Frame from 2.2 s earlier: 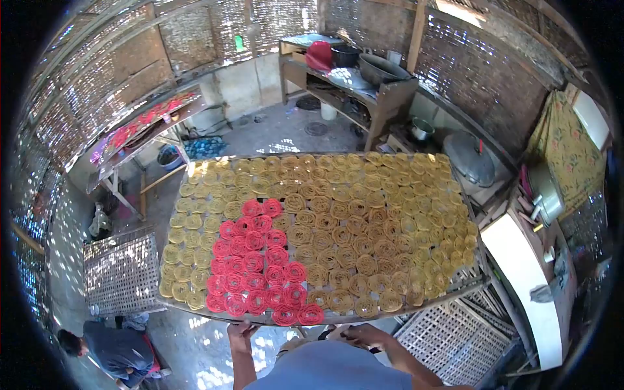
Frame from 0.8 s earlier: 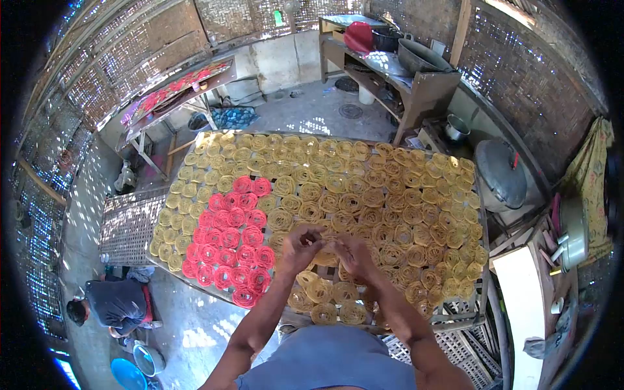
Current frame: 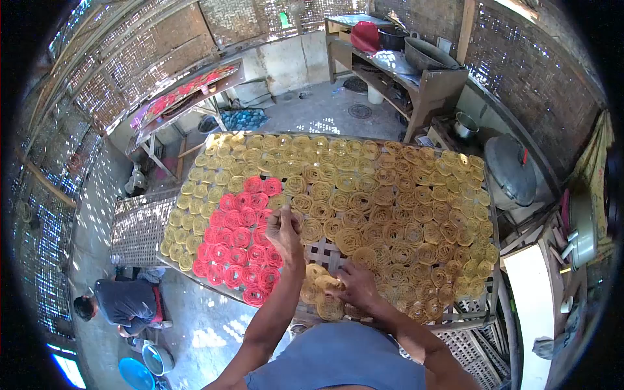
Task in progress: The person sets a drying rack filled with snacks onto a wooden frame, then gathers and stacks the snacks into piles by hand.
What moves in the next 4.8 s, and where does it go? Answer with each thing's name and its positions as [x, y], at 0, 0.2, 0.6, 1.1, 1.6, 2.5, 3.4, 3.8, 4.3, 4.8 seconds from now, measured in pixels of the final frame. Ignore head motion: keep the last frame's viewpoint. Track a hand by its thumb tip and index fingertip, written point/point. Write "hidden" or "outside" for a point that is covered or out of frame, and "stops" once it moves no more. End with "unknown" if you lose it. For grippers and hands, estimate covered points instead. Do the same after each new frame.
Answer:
left hand: [291, 208]/[295, 212] [336, 251]/[332, 241] [330, 248]/[317, 228] [331, 312]/[329, 291] [323, 271]/[311, 252] [313, 234]/[308, 216] [337, 236]/[333, 214] [324, 230]/[320, 218] [298, 234]/[275, 225] [325, 257]/[311, 232]
right hand: [327, 293]/[336, 274] [345, 259]/[352, 259] [348, 262]/[362, 242] [337, 318]/[346, 297] [348, 265]/[359, 246] [337, 218]/[346, 205] [336, 212]/[348, 211] [336, 227]/[344, 216] [323, 240]/[331, 226] [304, 209]/[311, 196]

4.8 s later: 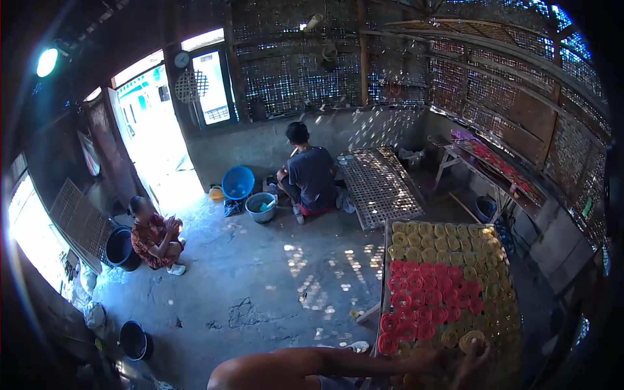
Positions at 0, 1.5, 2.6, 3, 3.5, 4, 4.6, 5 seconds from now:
stack of yellow spiral crackers: hidden hidden hidden hidden [440, 345] [445, 345] [450, 361] [463, 347]
left hand: [444, 371]/[461, 354] [454, 369]/[457, 366] [459, 334]/[471, 323] [464, 330]/[471, 325] [468, 324]/[475, 320] [475, 309]/[475, 312] [468, 316]/[468, 318] [467, 323]/[469, 325]
right hand: [475, 342]/[482, 342] [478, 375]/[473, 384] [445, 343]/[465, 347] [444, 345]/[453, 348] [435, 341]/[449, 345] [440, 346]/[449, 350] [461, 365]/[466, 369] [467, 346]/[481, 348]

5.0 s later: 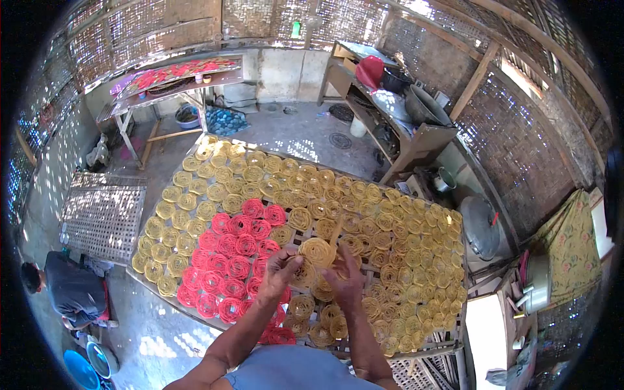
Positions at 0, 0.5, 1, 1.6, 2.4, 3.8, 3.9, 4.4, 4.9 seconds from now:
stack of yellow spiral crackers: [326, 273] [333, 267] [328, 255] [329, 255] [326, 254] [327, 251] stops
left hand: [298, 258]/[301, 255] [303, 242]/[305, 240] [310, 251]/[311, 241] [308, 250]/[309, 236] [306, 258]/[309, 243] [300, 218]/[297, 207] [299, 215]/[295, 204] [315, 221]/[313, 214] [326, 236]/[321, 226]
right hand: [328, 268]/[339, 249] [356, 264]/[353, 259] [343, 247]/[342, 242] [343, 242]/[346, 236] [328, 245]/[332, 242] [325, 251]/[337, 236] [325, 251]/[337, 236] [330, 250]/[338, 238] [326, 253]/[333, 244]

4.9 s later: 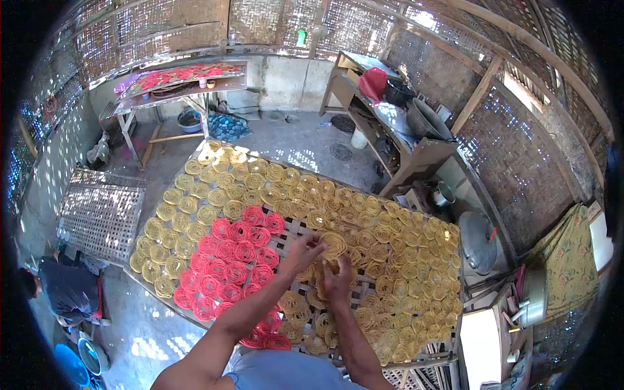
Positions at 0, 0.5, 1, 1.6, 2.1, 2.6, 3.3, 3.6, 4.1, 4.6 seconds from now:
stack of yellow spiral crackers: [329, 261] [328, 262] [329, 263] [329, 263] [329, 264] [326, 261] [332, 274] [328, 280] stops
bunch of red spiral crackers: [266, 235] [266, 235] [271, 229] [272, 244] [288, 263] [304, 247] [329, 259] [315, 255] stops
yellow spiral cracker clump: hidden hidden hidden hidden hidden hidden [295, 300] [295, 300] [300, 295] [323, 274]
left hand: [325, 246]/[320, 237] [276, 226]/[261, 203] [278, 225]/[272, 213] [275, 233]/[267, 223] [291, 268]/[287, 248] [306, 244]/[298, 237] [299, 245]/[290, 236] [276, 306]/[272, 273] [275, 303]/[276, 282] [278, 267]/[276, 262]
right hand: [324, 263]/[332, 254] [327, 262]/[337, 249] [327, 262]/[337, 249] [327, 262]/[337, 249] [327, 262]/[338, 248] [311, 267]/[323, 255] [335, 261]/[347, 255] [300, 310]/[312, 284] [302, 307]/[304, 294] [335, 274]/[332, 268]

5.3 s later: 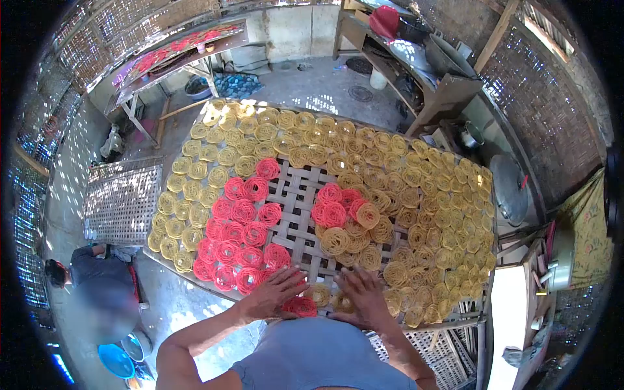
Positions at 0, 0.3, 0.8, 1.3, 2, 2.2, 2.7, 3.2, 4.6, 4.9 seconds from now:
bunch of red spiral crackers: [336, 206] [336, 206] [336, 206] [336, 206] [329, 209] [328, 204] [323, 205] [322, 207] stops
left hand: [300, 318]/[310, 284] [301, 320]/[313, 289] [301, 315]/[306, 295] [331, 251]/[320, 214] [333, 207]/[319, 185] [333, 203]/[312, 172] [335, 207]/[327, 192] [332, 208]/[325, 196] stops
right hand: [334, 309]/[342, 277] [338, 293]/[343, 274] [374, 260]/[378, 251] [362, 251]/[393, 227] [340, 246]/[367, 205] [355, 210]/[381, 188] [339, 221]/[341, 208] [349, 189]/[361, 181] [365, 138]/[369, 129] [361, 132]/[368, 127]

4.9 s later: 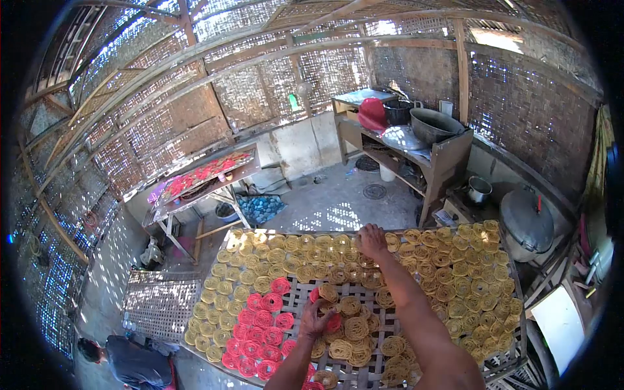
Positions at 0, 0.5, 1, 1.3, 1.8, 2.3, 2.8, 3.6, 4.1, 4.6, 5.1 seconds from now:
cluster of yellow spiral crackers: [380, 245] [378, 245] [339, 267] [335, 280] [339, 281] [337, 306] [337, 304] [339, 306] hidden hidden hidden
cluster of yellow spiral crackers: hidden hidden hidden [382, 291] [382, 291] [375, 287] [369, 284] [339, 276] [350, 301] [340, 304] [363, 309]
left hand: [335, 311]/[327, 302] [335, 312]/[326, 302] [334, 311]/[325, 300] [340, 316]/[326, 300] [337, 314]/[332, 300] [327, 310]/[325, 303] [326, 309]/[324, 299] [325, 307]/[318, 293] [321, 304]/[320, 301] [318, 302]/[328, 306] [367, 335]/[359, 320]
right hand: [355, 240]/[362, 233] [350, 241]/[360, 238] [337, 256]/[338, 264] [338, 266]/[338, 275] [352, 258]/[345, 264] [350, 287]/[359, 280] [352, 280]/[367, 262] [339, 286]/[340, 274] [345, 306]/[343, 299] [357, 291]/[354, 294] [380, 268]/[364, 279]

